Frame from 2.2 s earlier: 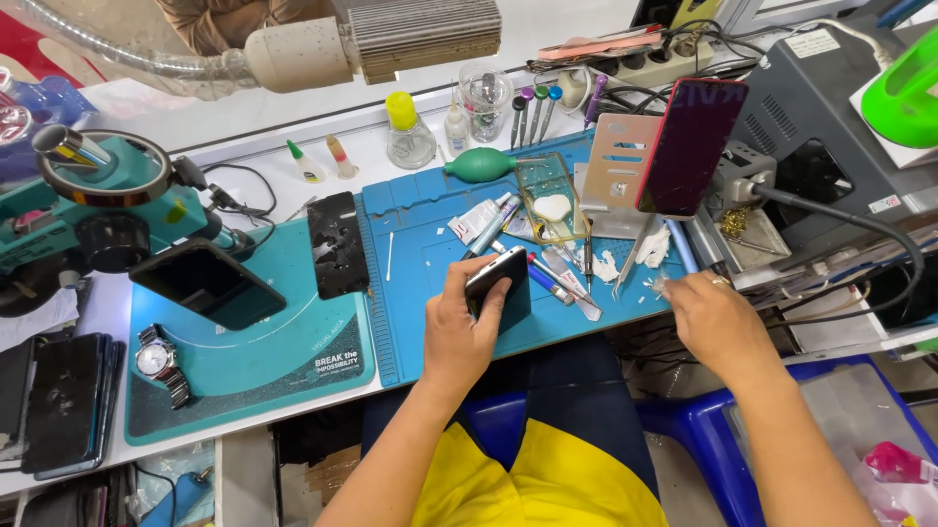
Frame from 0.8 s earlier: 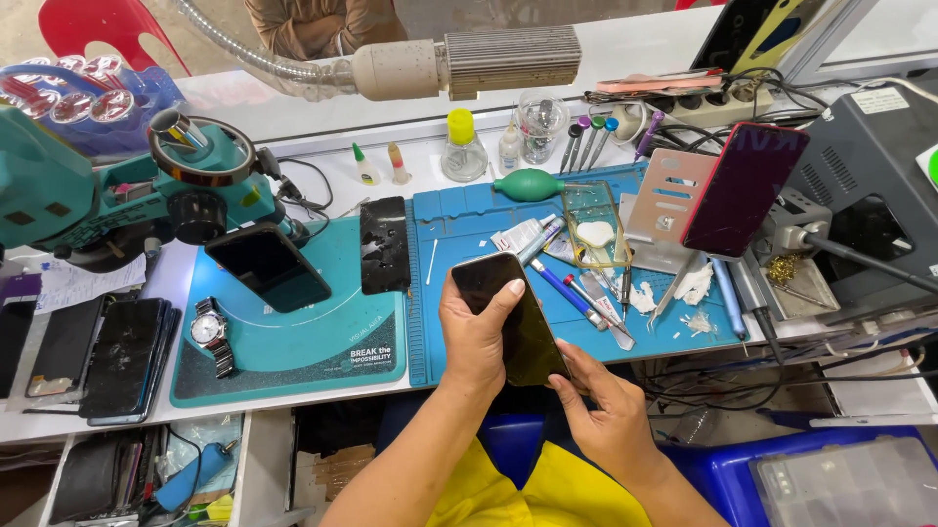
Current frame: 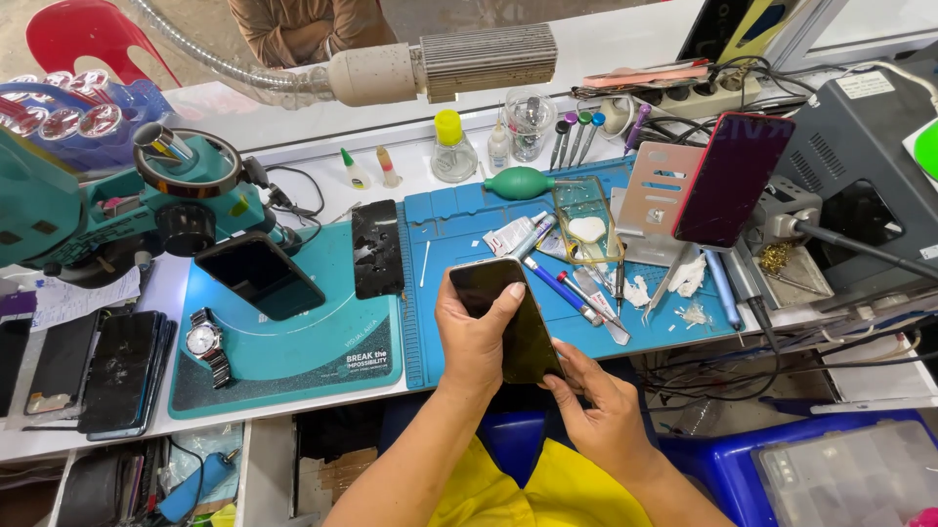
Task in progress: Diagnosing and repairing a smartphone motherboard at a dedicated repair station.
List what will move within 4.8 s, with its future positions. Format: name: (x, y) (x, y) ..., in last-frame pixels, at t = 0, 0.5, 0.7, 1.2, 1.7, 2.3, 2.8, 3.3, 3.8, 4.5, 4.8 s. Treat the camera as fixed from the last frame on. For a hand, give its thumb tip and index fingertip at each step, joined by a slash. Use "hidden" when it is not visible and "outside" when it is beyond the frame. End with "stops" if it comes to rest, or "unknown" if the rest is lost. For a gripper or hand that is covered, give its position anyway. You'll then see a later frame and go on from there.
light blue smartphone with red RCB sticker: (506, 321) (505, 320) (509, 315) (527, 309) (536, 319) (533, 325) (522, 334) (522, 320) (525, 324) stops
left hand: (519, 287)/(495, 277) (522, 287)/(496, 276) (530, 289)/(499, 274) (544, 299)/(527, 283) (556, 310)/(535, 286) (540, 292)/(514, 263) (542, 301)/(512, 284) (542, 305)/(512, 290) (547, 314)/(512, 296) (555, 322)/(518, 298) (552, 320)/(519, 292)
right hand: (550, 385)/(557, 344) (552, 382)/(558, 342) (556, 366)/(559, 329) (562, 283)/(564, 283) (659, 263)/(658, 270) (719, 336)/(701, 318) (667, 302)/(665, 304) (554, 308)/(545, 284) (558, 310)/(551, 291) (558, 299)/(555, 289) (559, 297)/(561, 288)

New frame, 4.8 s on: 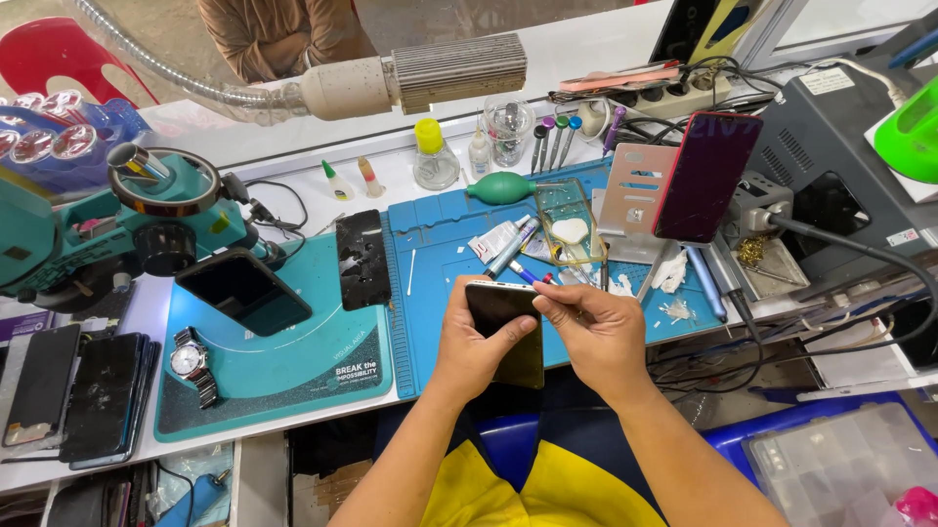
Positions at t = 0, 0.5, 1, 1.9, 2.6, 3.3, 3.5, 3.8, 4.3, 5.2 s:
light blue smartphone with red RCB sticker: (507, 331) (504, 338) (489, 299) (490, 312) (517, 311) (513, 313) (518, 338) (501, 323) (499, 324) (498, 307)
left hand: (533, 320)/(500, 295) (516, 301)/(495, 291) (492, 288)/(456, 269) (512, 301)/(461, 281) (528, 308)/(504, 282) (519, 301)/(490, 273) (529, 317)/(497, 277) (512, 306)/(477, 269) (496, 297)/(471, 274) (505, 309)/(457, 279)
right hand: (539, 298)/(541, 288) (574, 266)/(588, 294) (537, 317)/(527, 290) (528, 343)/(519, 316) (548, 301)/(549, 300) (545, 293)/(551, 297) (600, 269)/(602, 273) (686, 289)/(690, 295) (691, 323)/(693, 324) (551, 310)/(548, 290)

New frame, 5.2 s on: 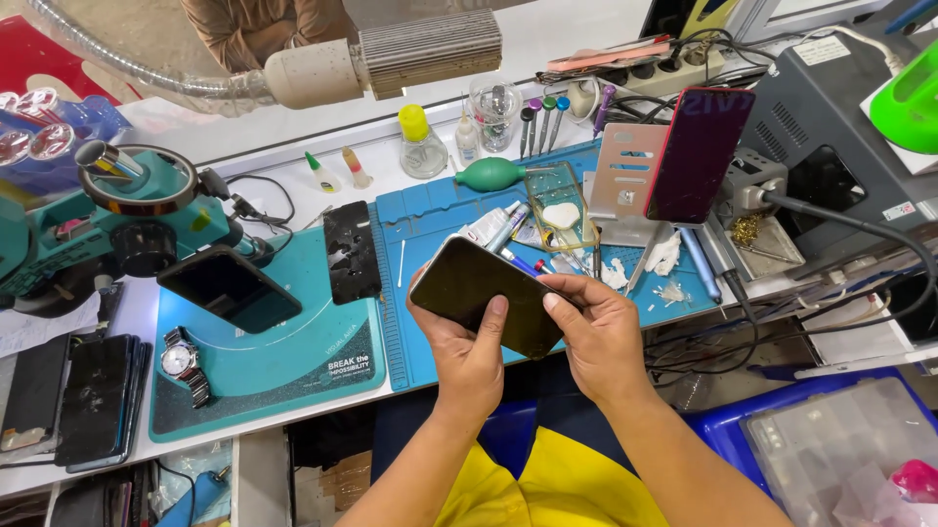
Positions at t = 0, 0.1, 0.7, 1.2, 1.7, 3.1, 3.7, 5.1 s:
left hand: (496, 298)/(446, 269) (499, 300)/(444, 268) (494, 305)/(435, 272) (493, 303)/(437, 269) (489, 298)/(432, 259) (487, 290)/(460, 256) (495, 293)/(464, 265) (494, 306)/(471, 274)
right hand: (544, 297)/(541, 277) (542, 297)/(541, 278) (540, 298)/(537, 283) (547, 301)/(541, 285) (540, 298)/(539, 284) (702, 313)/(678, 298) (568, 302)/(553, 275) (580, 289)/(568, 276)

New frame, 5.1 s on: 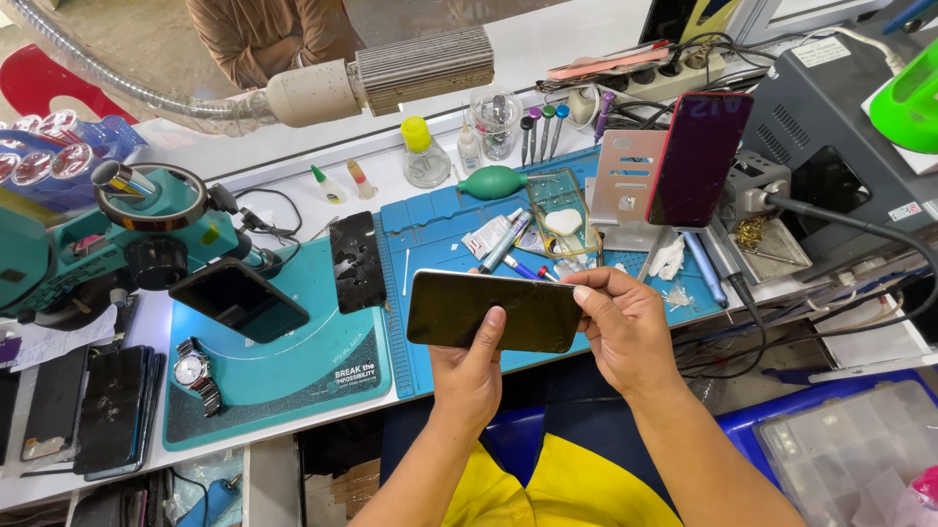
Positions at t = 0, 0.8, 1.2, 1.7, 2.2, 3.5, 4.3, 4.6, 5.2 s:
light blue smartphone with red RCB sticker: (492, 310) (495, 315) (494, 315) (500, 319) (492, 313) (482, 297) (478, 289) (511, 283) (508, 295)
left hand: (494, 310)/(470, 279) (502, 316)/(484, 288) (501, 314)/(484, 289) (509, 319)/(495, 296) (501, 313)/(489, 290) (472, 272)/(471, 278) (450, 288)/(444, 257) (426, 299)/(468, 263) (513, 324)/(499, 299)
right hand: (580, 292)/(568, 279) (570, 290)/(566, 274) (569, 295)/(563, 278) (574, 294)/(571, 281) (565, 297)/(566, 282) (690, 286)/(694, 284) (592, 343)/(586, 308) (566, 307)/(564, 292) (549, 339)/(551, 291)

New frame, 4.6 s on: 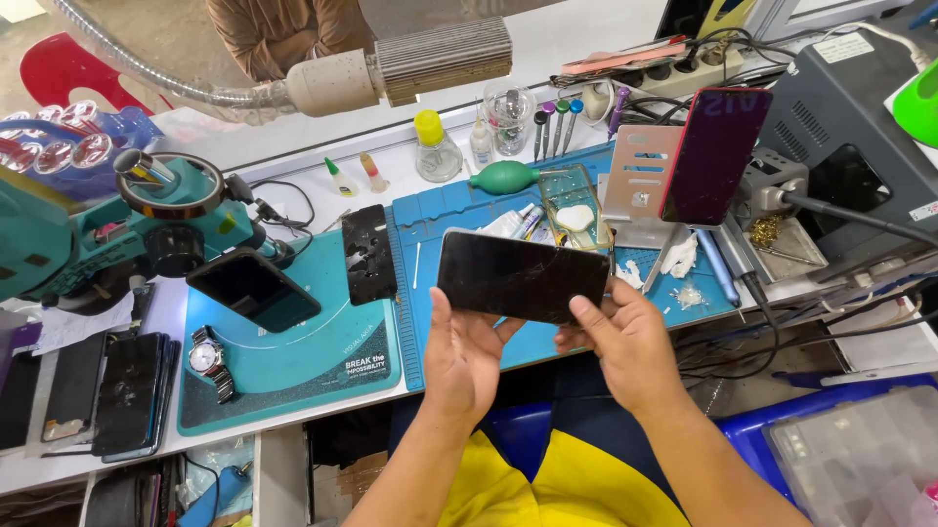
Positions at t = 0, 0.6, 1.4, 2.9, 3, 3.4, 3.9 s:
light blue smartphone with red RCB sticker: (523, 277) (521, 289) (489, 306) (516, 312) (517, 312) (538, 315) (547, 318)
left hand: (439, 290)/(481, 256) (525, 317)/(511, 292) (459, 298)/(516, 271) (473, 309)/(516, 296) (472, 308)/(515, 296) (501, 320)/(546, 289) (520, 335)/(547, 293)
right hand: (578, 301)/(576, 287) (561, 333)/(563, 285) (510, 388)/(501, 341) (561, 358)/(560, 311) (559, 359)/(559, 311) (545, 338)/(548, 279) (539, 328)/(556, 252)

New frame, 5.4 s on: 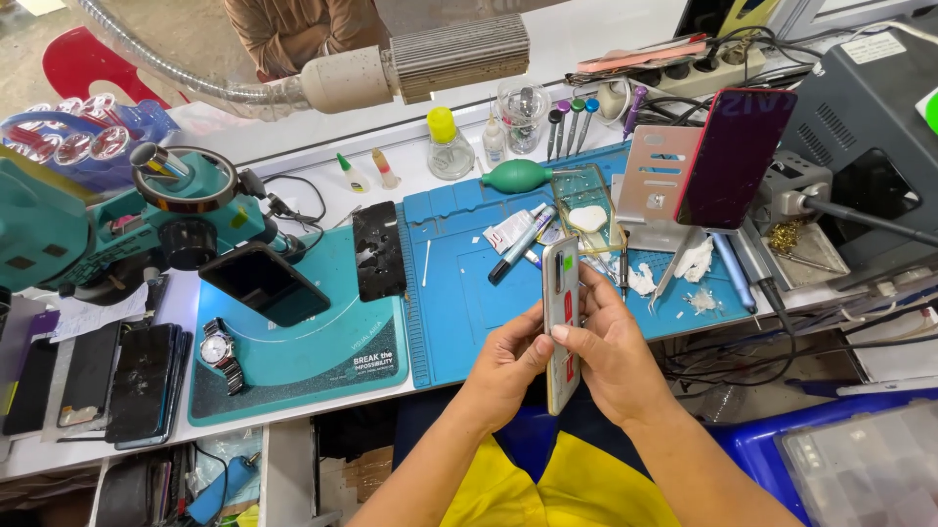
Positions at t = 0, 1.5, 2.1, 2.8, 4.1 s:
left hand: (552, 330)/(560, 288) (537, 310)/(557, 285) (557, 322)/(571, 301) (550, 333)/(574, 316) (539, 327)/(592, 310)
right hand: (552, 329)/(567, 258) (557, 316)/(565, 278) (568, 310)/(569, 307) (704, 267)/(711, 260) (649, 302)/(661, 254)

